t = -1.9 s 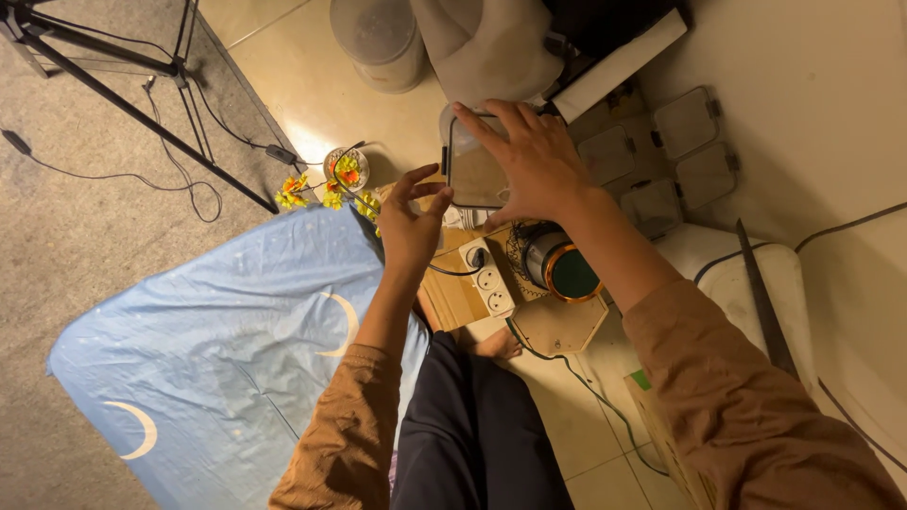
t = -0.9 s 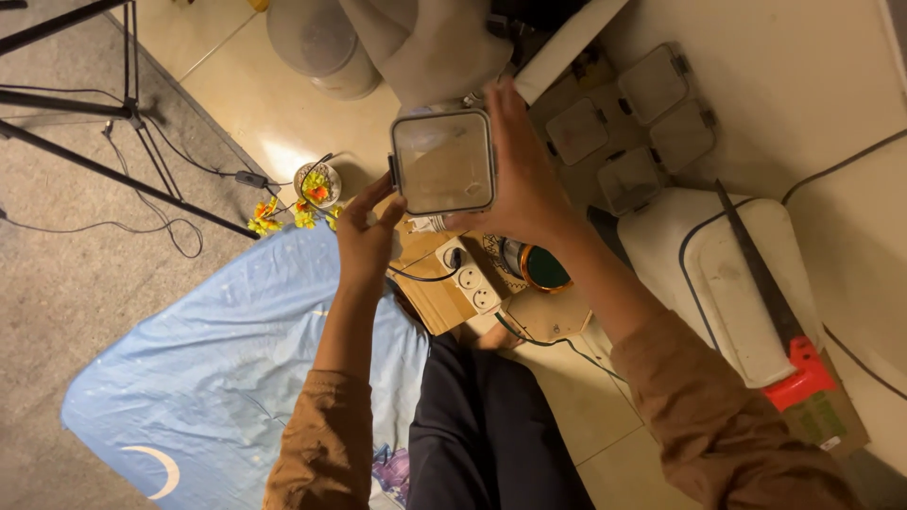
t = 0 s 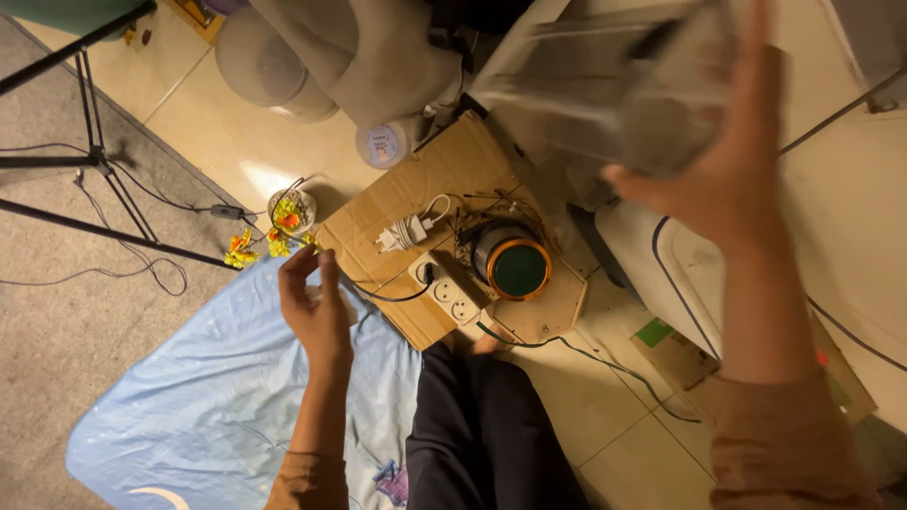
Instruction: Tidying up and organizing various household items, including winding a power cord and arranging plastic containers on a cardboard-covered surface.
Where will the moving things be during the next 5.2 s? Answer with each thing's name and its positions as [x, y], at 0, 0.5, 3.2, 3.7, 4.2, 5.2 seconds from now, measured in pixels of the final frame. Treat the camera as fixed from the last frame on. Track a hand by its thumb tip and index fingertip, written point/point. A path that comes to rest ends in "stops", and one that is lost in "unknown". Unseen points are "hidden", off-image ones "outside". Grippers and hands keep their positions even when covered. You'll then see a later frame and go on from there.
tall clear container with black latches: [624, 88] [706, 192] hidden hidden [625, 354] [616, 331]
square clear lidded container: [523, 138] [523, 138] [520, 109] [514, 73] [538, 62] [644, 48]
square clear lidded container: [586, 73] [586, 73] [586, 73] [586, 73] [586, 73] [601, 33]
left hand: [329, 255]/[318, 247] [506, 123]/[488, 94] [536, 122]/[580, 110] [526, 92]/[568, 77] [521, 84]/[577, 66] [595, 59]/[688, 11]
right hand: [609, 179]/[735, 30] [669, 252]/[845, 164] unknown

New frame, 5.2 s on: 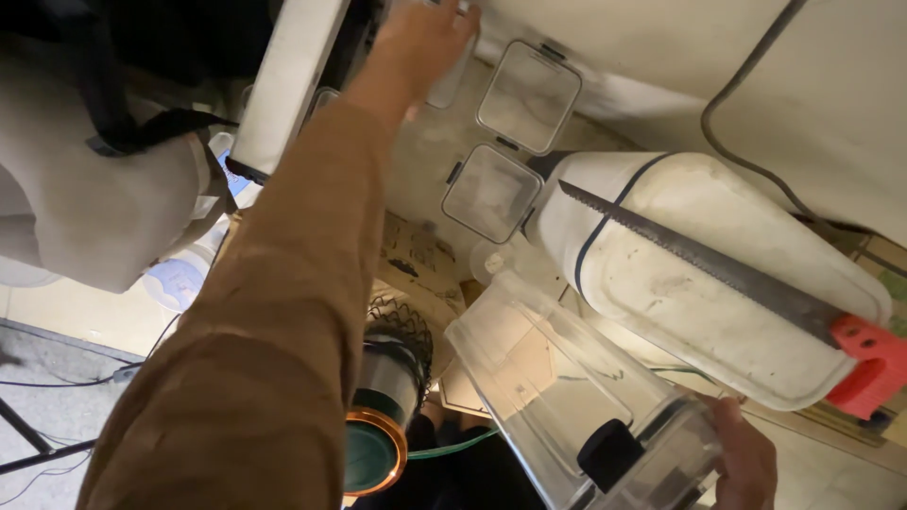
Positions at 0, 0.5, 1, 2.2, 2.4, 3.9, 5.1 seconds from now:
tall clear container with black latches: [581, 404] [574, 399] [556, 402] [547, 418] [559, 421] [593, 440] [617, 389]
square clear lidded container: [432, 57] [421, 48] [403, 17] stops
square clear lidded container: [529, 96] [529, 96] [528, 105] [480, 70] [479, 59] [454, 48] [454, 48]
large white lidded bin: [716, 276] [716, 276] [716, 276] [716, 276] [716, 276] [691, 281] [688, 265]
left hand: [406, 111]/[478, 7] [400, 69]/outside [548, 110]/[517, 43] [503, 109]/outside [502, 110]/[449, 10] [502, 262]/[527, 203] [522, 259]/[519, 213]
right hand: [739, 404]/[693, 398] [720, 399]/[678, 392] [685, 411]/[651, 400] [650, 444]/[633, 410] [628, 486]/[682, 416] [596, 501]/[687, 421] [610, 427]/[675, 364]

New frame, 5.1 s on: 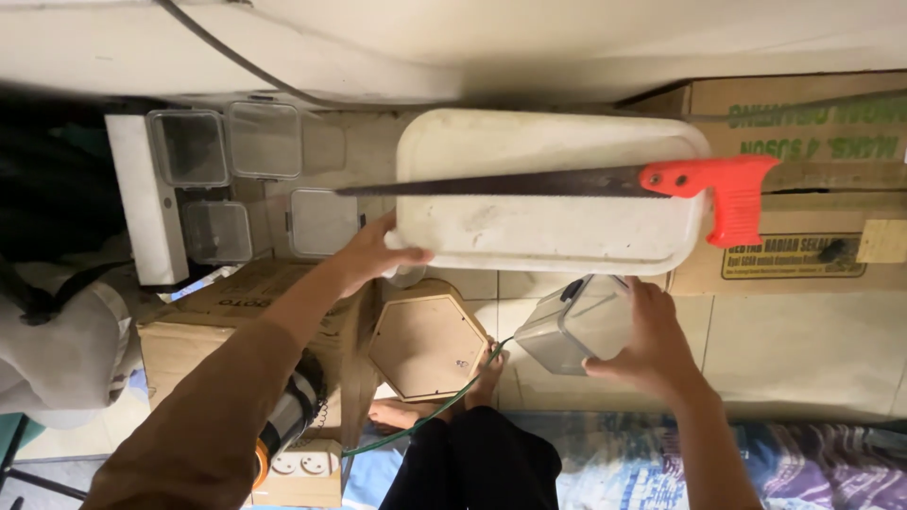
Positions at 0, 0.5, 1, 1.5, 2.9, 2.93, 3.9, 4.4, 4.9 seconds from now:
tall clear container with black latches: [581, 326] [581, 305] [558, 330] [532, 353] [536, 361] [537, 360] [462, 374] [322, 261] [341, 283]
square clear lidded container: [325, 222] [325, 222] [325, 222] [333, 226] [372, 133] [371, 129] [432, 154] stops
large white lidded bin: [553, 191] [589, 166] [614, 157] stops
folded white tissue: [395, 241] [415, 225] [298, 224] hidden hidden hidden [331, 193] outside outside
left hand: [427, 260]/[423, 221] [450, 249]/[421, 182] [342, 220]/[278, 207] [394, 226]/[307, 205] [418, 140]/[317, 105] [417, 135]/[316, 101] [315, 187]/[303, 167] outside outside
right hand: [590, 364]/[623, 277] [592, 343]/[627, 244] [573, 375]/[608, 264] [543, 404]/[572, 296] [546, 412]/[572, 301] [546, 412]/[571, 301] [502, 436]/[485, 298] [353, 296]/[309, 214] [366, 312]/[332, 252]

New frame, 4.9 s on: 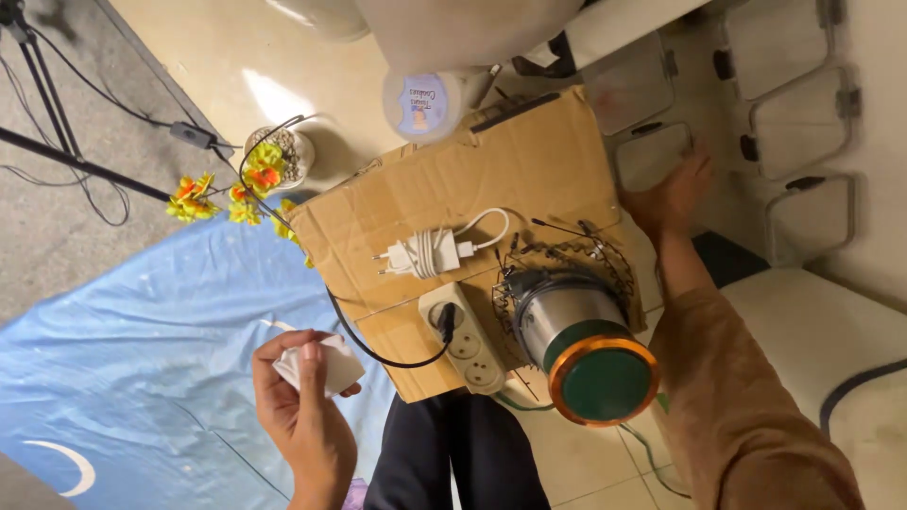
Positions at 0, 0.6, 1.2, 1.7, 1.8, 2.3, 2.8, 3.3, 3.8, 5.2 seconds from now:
tall clear container with black latches: [652, 159] [670, 153] stops
folded white tissue: [320, 364] [308, 380] [217, 414] [174, 423] [183, 417] [218, 406] [311, 380] [336, 386] stops
round clear jar with blue label: hidden hidden [375, 54] [424, 48] [414, 41] [421, 52] [731, 292] [686, 227] [683, 228] [662, 242]
small clear round cup: [724, 257] [724, 257] [724, 257] [724, 257] [724, 257] [724, 257] [724, 257] [724, 257] [724, 257] [693, 292]
left hand: [309, 348]/[306, 338] [294, 364]/[295, 352] [199, 400]/[206, 388] [158, 410]/[163, 399] [167, 404]/[172, 393] [200, 389]/[209, 378] [297, 362]/[300, 350] [327, 364]/[318, 358] [324, 368]/[315, 366] [322, 370]/[313, 362]
right hand: [611, 193]/[693, 136] [658, 189]/[716, 161] [366, 154]/[348, 84] [430, 159]/[409, 60] [417, 157]/[395, 59] [423, 158]/outside [701, 336]/[812, 301] [665, 251]/[733, 213] [657, 245]/[730, 206] [651, 289]/[721, 288]

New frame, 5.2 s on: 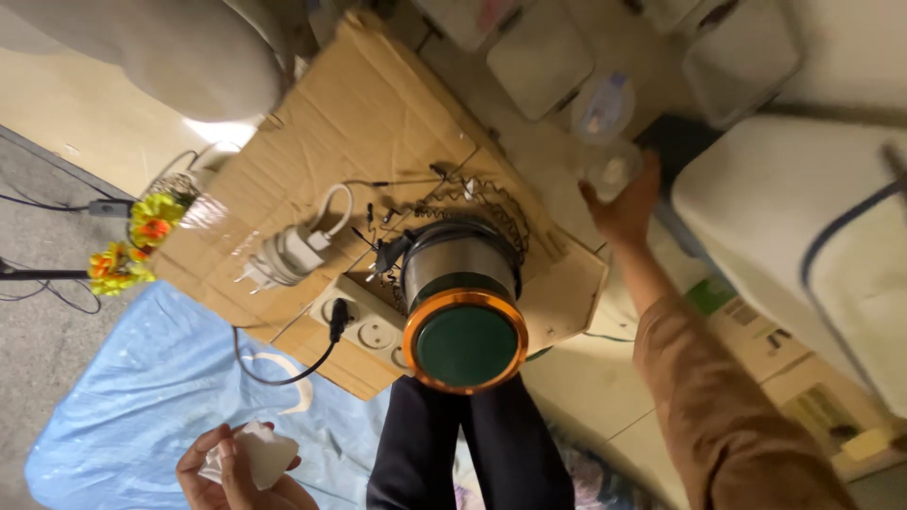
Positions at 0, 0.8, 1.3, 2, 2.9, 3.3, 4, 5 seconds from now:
folded white tissue: [252, 455] hidden hidden hidden hidden hidden [6, 243] [120, 268]
small clear round cup: [612, 169] hidden hidden [585, 154] stops
gray contoured cushion: [163, 50] [163, 50] [221, 80] outside outside outside outside outside
round clear jar with blue label: [217, 129] [217, 129] [217, 129] [217, 129] [217, 129] [258, 150] [120, 106] [523, 152]
left hand: [225, 443]/[220, 437] [161, 193]/[158, 188] [216, 146]/[205, 134] outside outside outside [31, 235]/outside [89, 221]/[90, 203]
right hand: [583, 184]/[649, 148] [282, 119]/[302, 69] [221, 106]/[241, 34] outside outside [248, 141]/[305, 90] [169, 159]/[170, 59] [483, 162]/[569, 140]

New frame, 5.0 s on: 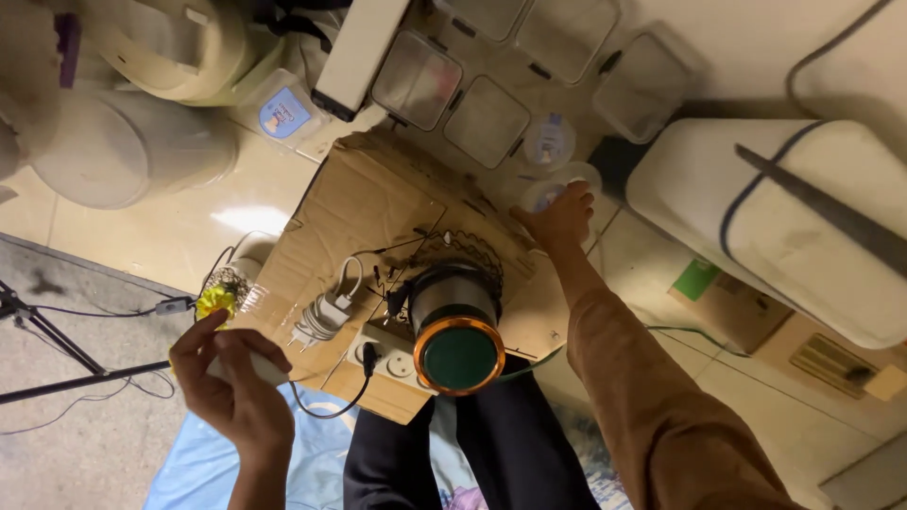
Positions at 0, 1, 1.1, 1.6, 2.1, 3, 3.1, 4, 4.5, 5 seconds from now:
folded white tissue: [252, 368] [261, 368] [262, 368] [250, 375] [223, 399] [181, 459] [181, 456] [231, 493] [318, 495] hidden
round clear jar with blue label: [550, 200] [542, 183] [541, 185] [539, 176] hidden hidden hidden hidden hidden hidden
square clear jar with blue label: [283, 112] [283, 112] [283, 112] [283, 112] [283, 112] [307, 154] [303, 166] [422, 146] [427, 143] [423, 136]
left hand: [226, 331]/[222, 315] [233, 342]/[231, 333] [232, 342]/[231, 333] [219, 353]/[218, 342] [195, 385]/[192, 369] [168, 441]/[164, 432] [168, 437]/[163, 428] [210, 464]/[208, 450] [299, 469]/[304, 462] [389, 451]/[384, 455]
right hand: [512, 212]/[585, 181] [509, 198]/[564, 166] [513, 198]/[565, 170] [523, 175]/[571, 185] [404, 144]/[419, 134] [295, 186]/[331, 120] [291, 200]/[329, 134] [431, 199]/[450, 104] [417, 186]/[453, 102] [415, 175]/[441, 91]

